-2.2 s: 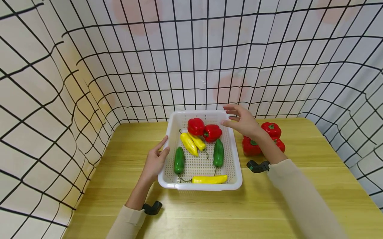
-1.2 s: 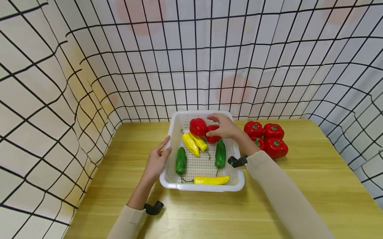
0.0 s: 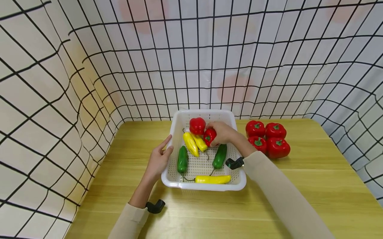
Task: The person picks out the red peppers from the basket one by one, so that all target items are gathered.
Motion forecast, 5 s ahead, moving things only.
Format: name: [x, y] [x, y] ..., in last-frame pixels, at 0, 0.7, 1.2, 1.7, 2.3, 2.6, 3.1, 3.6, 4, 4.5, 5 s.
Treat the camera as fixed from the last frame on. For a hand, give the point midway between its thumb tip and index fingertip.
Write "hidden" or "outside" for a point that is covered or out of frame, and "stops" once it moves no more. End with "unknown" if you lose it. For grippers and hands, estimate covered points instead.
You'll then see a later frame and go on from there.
red bell pepper: [210, 136] [211, 131] [222, 129] [235, 131] [258, 142] [264, 150] [262, 162] [260, 164] [261, 164] stops
right hand: [210, 137] [213, 130] [224, 127] [238, 130] [261, 140] [266, 149] [266, 159] [264, 162] [266, 161] [269, 162] [273, 157]

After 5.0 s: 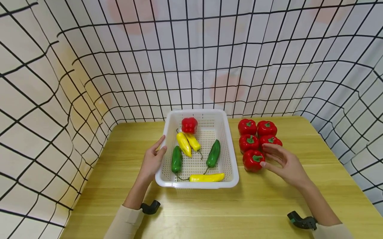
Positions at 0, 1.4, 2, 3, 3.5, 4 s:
red bell pepper: [189, 125] [189, 125] [189, 125] [189, 126] [191, 129] [193, 132]
right hand: [264, 154] [220, 116] [204, 115] [192, 121] [194, 126] [194, 128]

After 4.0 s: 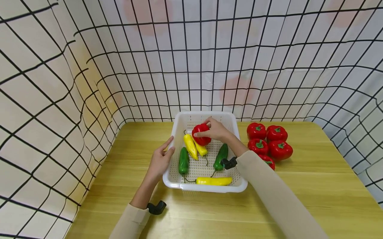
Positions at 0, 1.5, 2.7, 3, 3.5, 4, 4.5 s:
red bell pepper: [202, 134] [216, 133] [269, 146] [286, 151] [291, 162] [288, 166] [287, 168]
right hand: [203, 130] [217, 131] [271, 146] [288, 151] [294, 161] [293, 165] [293, 167]

